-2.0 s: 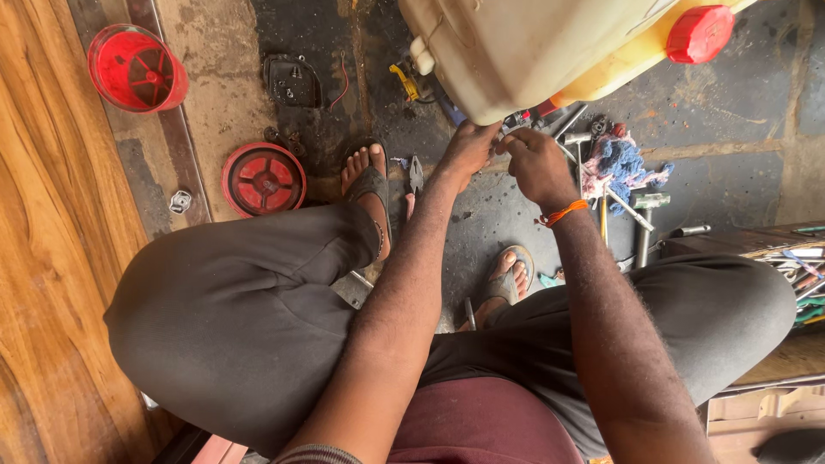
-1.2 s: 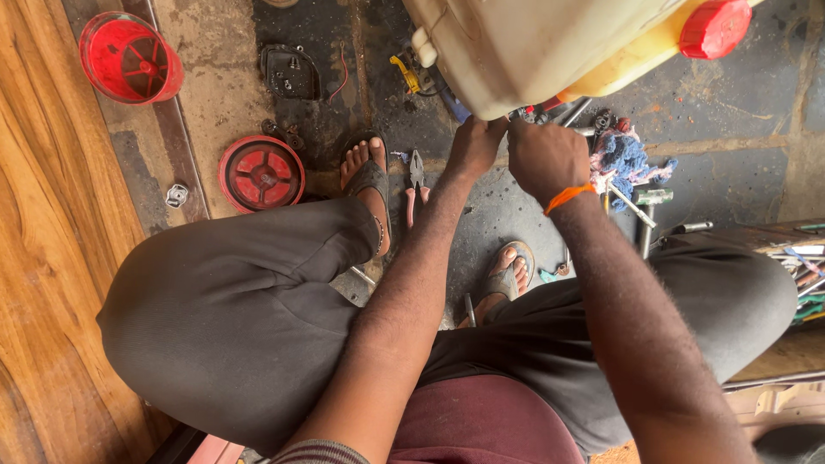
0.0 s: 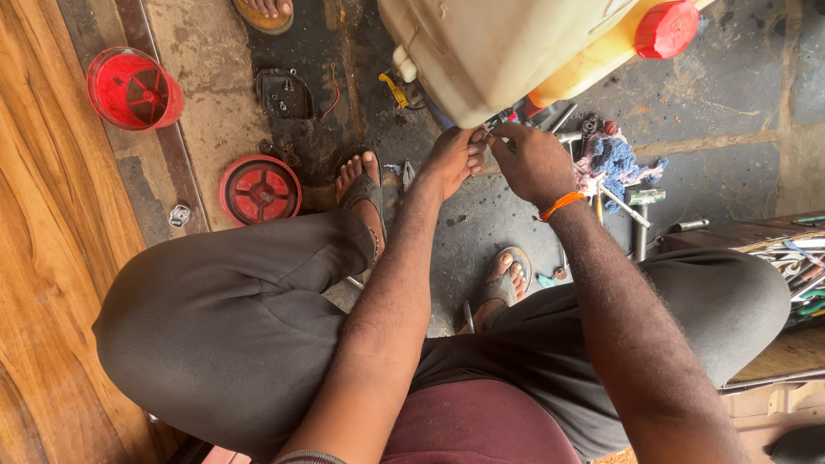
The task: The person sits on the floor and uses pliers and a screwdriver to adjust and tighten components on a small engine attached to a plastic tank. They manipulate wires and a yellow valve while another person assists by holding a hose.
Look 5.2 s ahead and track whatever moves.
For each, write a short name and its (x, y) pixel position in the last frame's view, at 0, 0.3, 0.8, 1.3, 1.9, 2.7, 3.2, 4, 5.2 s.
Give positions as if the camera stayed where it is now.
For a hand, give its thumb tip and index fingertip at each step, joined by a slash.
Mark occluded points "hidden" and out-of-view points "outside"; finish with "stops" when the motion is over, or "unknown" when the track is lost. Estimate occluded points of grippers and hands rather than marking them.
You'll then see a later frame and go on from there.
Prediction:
left hand: (477, 116)/(471, 141) (485, 117)/(480, 139) (485, 117)/(489, 127) (494, 119)/(500, 124) (486, 124)/(485, 111) (479, 117)/(472, 140) (489, 121)/(482, 138) (493, 121)/(494, 129) (483, 119)/(480, 138)
right hand: (494, 143)/(494, 136) (494, 140)/(495, 134) (501, 148)/(497, 139) (507, 133)/(496, 144) (501, 134)/(499, 143) (496, 149)/(504, 149) (498, 141)/(501, 141) (502, 141)/(495, 137) (504, 145)/(502, 142)

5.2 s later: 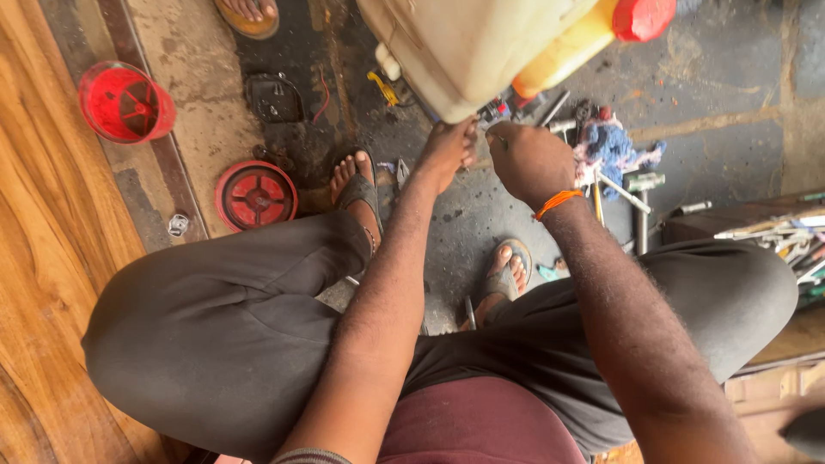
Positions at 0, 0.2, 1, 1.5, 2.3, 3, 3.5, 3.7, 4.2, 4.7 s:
left hand: (473, 112)/(470, 132) (474, 112)/(467, 132) (481, 112)/(475, 132) (484, 110)/(482, 125) (473, 102)/(479, 119) (482, 106)/(485, 114) (475, 98)/(481, 118) (477, 100)/(477, 122) (473, 100)/(476, 117) (478, 108)/(480, 123)
right hand: (494, 138)/(492, 134) (497, 137)/(498, 130) (487, 133)/(489, 132) (490, 129)/(491, 133) (472, 144)/(487, 137) (479, 129)/(483, 134) (477, 132)/(484, 127) (476, 140)/(484, 130) (472, 135)/(481, 130) (470, 131)/(477, 132)

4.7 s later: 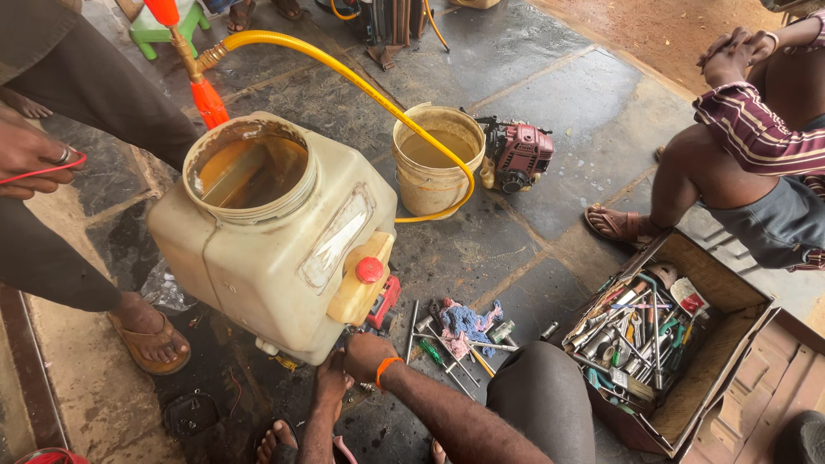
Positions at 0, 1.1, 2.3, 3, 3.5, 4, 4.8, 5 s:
small green-handled screwdriver: hidden hidden hidden (361, 351) (377, 355) (385, 375) (397, 404) (397, 404)
left hand: (344, 344)/(350, 353) (338, 338)/(345, 340) (345, 341)/(348, 352) (341, 346)/(344, 363) (346, 347)/(347, 365) (348, 351)/(346, 369) (352, 383)/(356, 397) (264, 367)/(269, 387)
right hand: (350, 361)/(358, 359) (348, 360)/(355, 356) (347, 362)/(356, 354) (360, 355)/(365, 354) (372, 363)/(376, 361) (405, 395)/(406, 393) (350, 363)/(351, 352) (349, 341)/(345, 330)

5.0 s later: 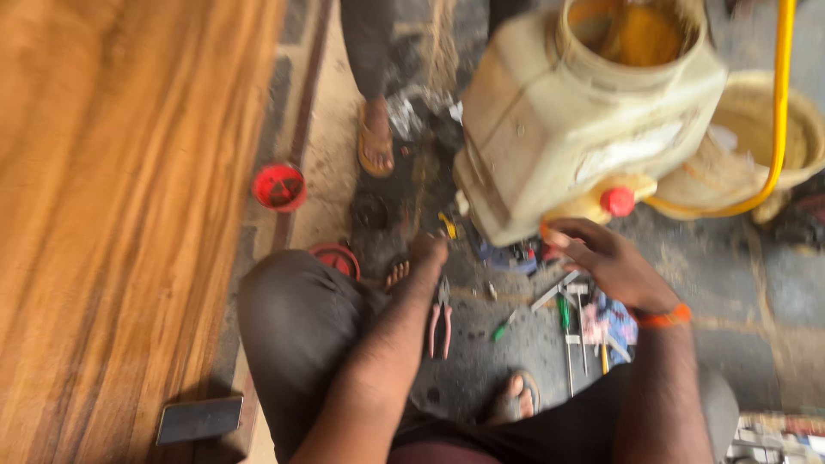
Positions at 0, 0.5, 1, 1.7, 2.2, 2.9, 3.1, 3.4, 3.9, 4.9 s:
short red wire: outside outside (423, 39) (417, 128) (414, 178) (426, 269) (429, 257) (436, 253) (440, 273) hidden
short black wire with metal terminal: hidden hidden hidden hidden (578, 64) (465, 274) (475, 280) (468, 281) (438, 267) hidden
left hand: (448, 217)/(438, 234) outside/(424, 11) (418, 84)/(428, 98) (404, 161)/(415, 160) (420, 184)/(414, 206) (414, 255)/(416, 260) (413, 243)/(417, 246) (419, 255)/(424, 253) (440, 261)/(447, 266) (448, 230)/(450, 235)
right hand: (561, 243)/(553, 234) (621, 314)/(641, 290) (641, 310)/(666, 296) (491, 35)/outside (551, 136)/(536, 158) (453, 277)/(453, 288) (458, 284)/(456, 293) (465, 272)/(465, 276) (436, 270)/(440, 276) (475, 256)/(469, 253)

